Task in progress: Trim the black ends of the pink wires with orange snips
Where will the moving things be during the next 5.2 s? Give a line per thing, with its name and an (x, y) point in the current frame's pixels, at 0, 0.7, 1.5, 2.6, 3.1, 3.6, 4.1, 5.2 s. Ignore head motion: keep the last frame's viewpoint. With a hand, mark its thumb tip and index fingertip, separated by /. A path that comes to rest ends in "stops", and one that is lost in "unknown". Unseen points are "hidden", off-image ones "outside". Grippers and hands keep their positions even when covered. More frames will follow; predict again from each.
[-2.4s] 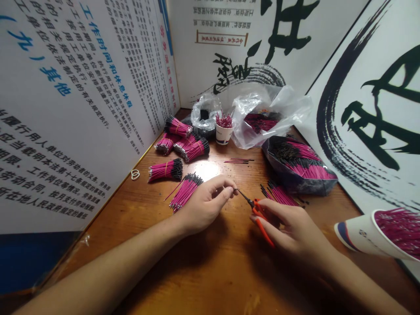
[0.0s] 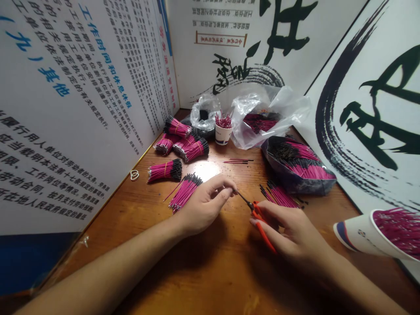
orange-handled snips: (257, 214) (258, 210) (269, 195) (267, 194) (269, 193) (262, 217) (257, 208) (257, 210)
pink wire with black end: hidden hidden hidden hidden hidden (249, 215) (230, 188) (233, 188)
left hand: (234, 190)/(237, 195) (234, 189)/(237, 195) (199, 181)/(194, 185) (213, 184)/(207, 187) (215, 185)/(211, 190) (251, 212)/(251, 215) (232, 189)/(232, 191) (233, 190)/(238, 192)
right hand: (253, 220)/(255, 224) (258, 217)/(259, 223) (273, 201)/(277, 202) (270, 201)/(273, 200) (270, 199)/(272, 197) (244, 227)/(254, 223) (252, 213)/(255, 215) (254, 216)/(253, 216)

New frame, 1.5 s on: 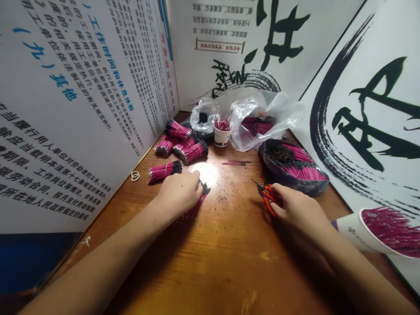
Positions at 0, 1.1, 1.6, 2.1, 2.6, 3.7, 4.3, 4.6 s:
orange-handled snips: (266, 195) (265, 194) (267, 193) (260, 215) (255, 208) stops
pink wire with black end: hidden hidden hidden (247, 214) (230, 189) stops
left hand: (199, 182)/(194, 186) (213, 184)/(206, 188) (215, 185)/(211, 190) (249, 211)/(250, 214) (232, 189)/(231, 191) (232, 191)/(236, 192) stops
right hand: (270, 201)/(274, 202) (267, 201)/(270, 200) (267, 200)/(269, 197) (243, 225)/(252, 221) (250, 212)/(253, 214) (252, 215)/(251, 215) stops

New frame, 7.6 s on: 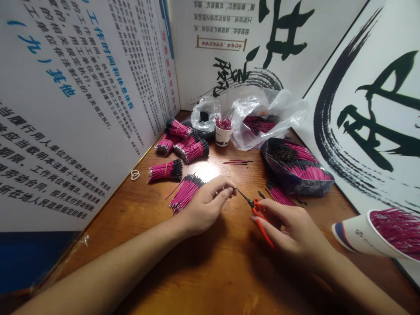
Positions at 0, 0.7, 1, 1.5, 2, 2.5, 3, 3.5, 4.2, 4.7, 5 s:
right hand: (254, 218)/(254, 216) (255, 217)/(256, 221) (255, 217)/(255, 220) (254, 219)/(254, 219) (255, 220)/(256, 223) (256, 217)/(253, 217) (254, 219)/(253, 216) (255, 220)/(254, 219) (254, 218)/(252, 216) (255, 220)/(256, 222) (255, 220)/(257, 226)

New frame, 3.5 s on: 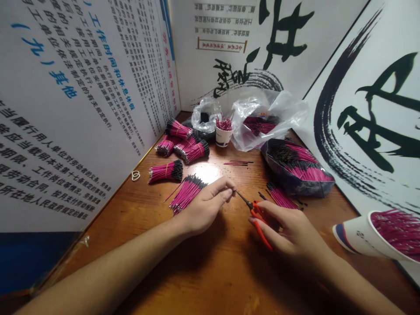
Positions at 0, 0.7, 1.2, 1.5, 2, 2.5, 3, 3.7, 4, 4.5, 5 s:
pink wire with black end: (232, 191) (232, 191) (233, 191) (231, 193) (227, 203) (227, 204) (227, 207) (225, 206) (223, 201) (220, 198) (232, 190)
left hand: (233, 191)/(235, 195) (233, 191)/(236, 196) (234, 192)/(237, 196) (236, 193)/(237, 198) (236, 191)/(235, 198) (236, 191)/(235, 198) (239, 191)/(234, 201) (237, 187)/(231, 199) (227, 182)/(231, 195) (223, 180)/(229, 190) (233, 190)/(233, 200)
right hand: (255, 221)/(254, 220) (254, 220)/(253, 217) (255, 221)/(256, 223) (255, 221)/(258, 227) (254, 220)/(253, 220) (254, 220)/(255, 221) (258, 219)/(259, 227) (255, 219)/(261, 224) (255, 219)/(263, 226) (255, 219)/(265, 226) (256, 219)/(253, 214)

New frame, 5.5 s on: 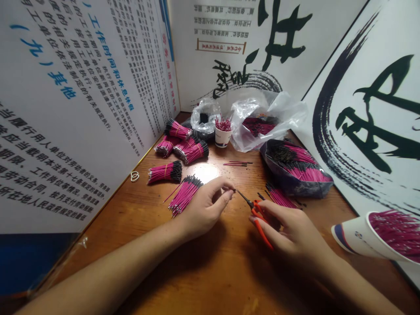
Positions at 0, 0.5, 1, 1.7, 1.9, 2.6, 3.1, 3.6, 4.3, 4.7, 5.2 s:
orange-handled snips: (256, 212) (256, 213) (256, 213) (256, 213) (256, 213) (255, 214) (255, 214) (255, 214) (255, 213) (255, 213) (258, 201)
left hand: (235, 193)/(236, 195) (234, 193)/(235, 197) (234, 191)/(234, 196) (235, 193)/(235, 196) (235, 193)/(235, 197) (235, 193)/(235, 196) (235, 193)/(234, 196) (236, 194)/(234, 196) (236, 193)/(234, 196) (235, 192)/(232, 196) (210, 181)/(207, 188)
right hand: (255, 219)/(252, 215) (256, 218)/(256, 225) (255, 219)/(252, 216) (255, 220)/(257, 226) (254, 217)/(258, 227) (252, 219)/(259, 230) (252, 220)/(256, 226) (252, 220)/(257, 229) (253, 220)/(254, 223) (252, 218)/(254, 224) (257, 207)/(256, 207)

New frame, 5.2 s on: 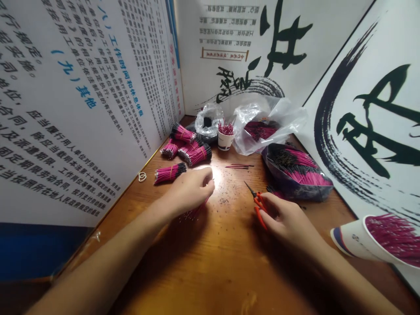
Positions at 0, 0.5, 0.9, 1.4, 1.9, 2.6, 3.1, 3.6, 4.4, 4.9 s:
orange-handled snips: (259, 202) (262, 198) (270, 196) (292, 213) (297, 212) (273, 208) (251, 199) (248, 200) stops
pink wire with black end: hidden hidden hidden (271, 208) (272, 210) (261, 204) (234, 196) (227, 191) (226, 186) (227, 185)
left hand: (213, 183)/(210, 188) (192, 174)/(187, 183) (199, 193)/(190, 190) (206, 183)/(197, 183) (242, 205)/(241, 212) (245, 204)/(246, 206) (233, 184)/(235, 189) (231, 179)/(231, 183) stops
right hand: (257, 208)/(256, 208) (260, 204)/(259, 203) (271, 200)/(267, 196) (292, 222)/(292, 215) (294, 217)/(296, 213) (270, 210)/(267, 209) (248, 204)/(247, 202) (248, 207)/(247, 202) (247, 208)/(247, 207) (248, 207)/(249, 208)

